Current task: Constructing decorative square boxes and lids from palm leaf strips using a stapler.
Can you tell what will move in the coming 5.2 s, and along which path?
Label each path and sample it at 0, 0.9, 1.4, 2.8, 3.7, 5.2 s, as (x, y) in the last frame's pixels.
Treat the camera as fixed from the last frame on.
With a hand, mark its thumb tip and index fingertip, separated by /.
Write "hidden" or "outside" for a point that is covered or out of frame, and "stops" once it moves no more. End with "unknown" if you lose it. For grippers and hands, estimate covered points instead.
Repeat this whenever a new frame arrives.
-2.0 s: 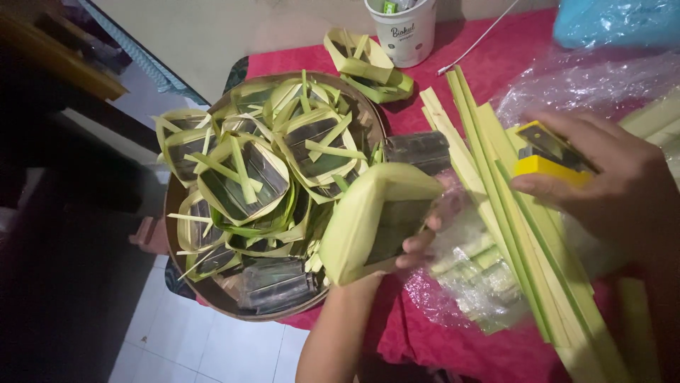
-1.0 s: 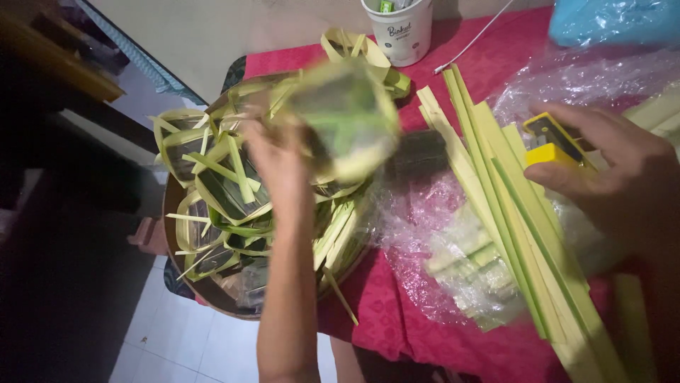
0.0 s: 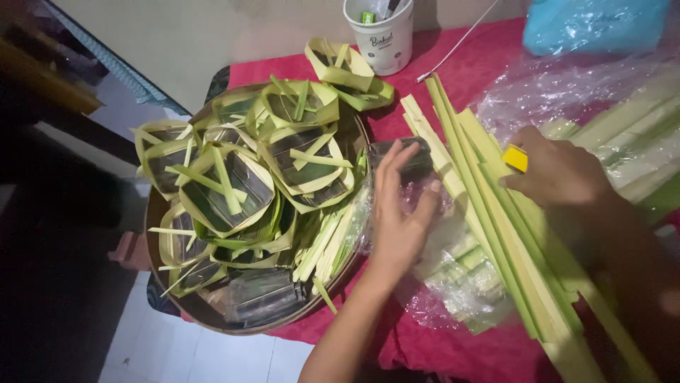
yellow stapler: (516, 157) (529, 155) (515, 169) (519, 161) (498, 178) (477, 151)
long palm leaf strip: (568, 266) (452, 211) (447, 171) (397, 163) (408, 166) (437, 167)
left hand: (434, 185)/(412, 146) (458, 167)/(469, 142) (417, 153)/(423, 156) (424, 159)/(430, 162) (449, 187)/(448, 184) (449, 200)/(435, 150)
right hand: (503, 182)/(522, 145) (491, 149)/(506, 128) (488, 193)/(484, 176) (476, 176)/(487, 149) (469, 201)/(478, 170) (477, 170)/(468, 159)

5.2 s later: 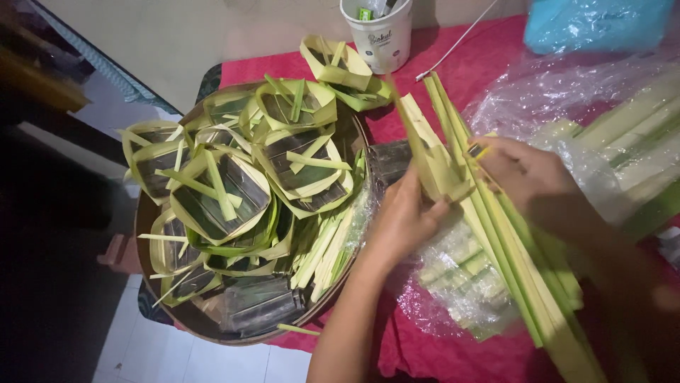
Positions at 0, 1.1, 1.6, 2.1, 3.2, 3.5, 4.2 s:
yellow stapler: (480, 153) (509, 175) (496, 175) (473, 196) (517, 162) (517, 162) (548, 171)
long palm leaf strip: (438, 170) (435, 167) (454, 157) (474, 165) (445, 161) (438, 162) (454, 160)
left hand: (451, 205)/(436, 153) (447, 185)/(448, 178) (457, 193)/(451, 168) (442, 198)/(451, 173) (456, 190)/(445, 165) (450, 184)/(437, 168) (442, 197)/(442, 182)
right hand: (480, 173)/(470, 161) (471, 202)/(495, 149) (465, 196)/(491, 149) (460, 216)/(462, 177) (488, 172)/(494, 142) (492, 180)/(508, 137) (518, 174)/(544, 132)

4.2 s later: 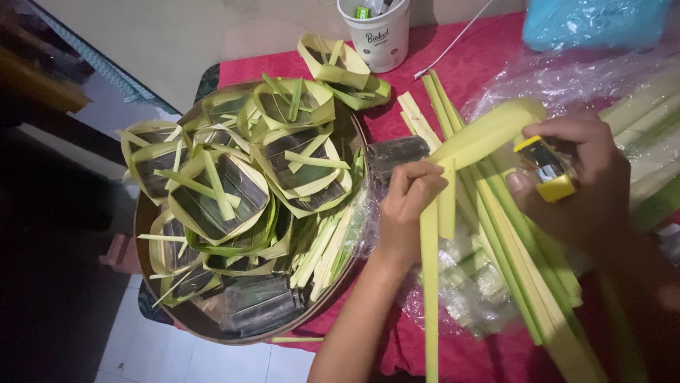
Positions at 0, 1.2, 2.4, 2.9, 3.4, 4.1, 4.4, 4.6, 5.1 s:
yellow stapler: (546, 168) (467, 191) (503, 162) (509, 166) (496, 176) (481, 195) (475, 187) (477, 187) (504, 161)
long palm leaf strip: (452, 157) (460, 161) (452, 169) (441, 169) (452, 157) (476, 161) (482, 157) (477, 155) (462, 153)
left hand: (440, 195)/(440, 180) (443, 199)/(439, 165) (454, 192)/(443, 146) (432, 169)/(438, 170) (451, 185)/(447, 180) (448, 190)/(451, 171) (444, 190)/(452, 172) (445, 189)/(453, 170) (473, 206)/(449, 150)
right hand: (517, 172)/(542, 129) (457, 211)/(467, 183) (478, 177)/(494, 141) (472, 189)/(496, 137) (466, 204)/(489, 150) (472, 220)/(478, 174) (459, 206)/(473, 178) (462, 205)/(469, 175) (476, 175)/(474, 168)

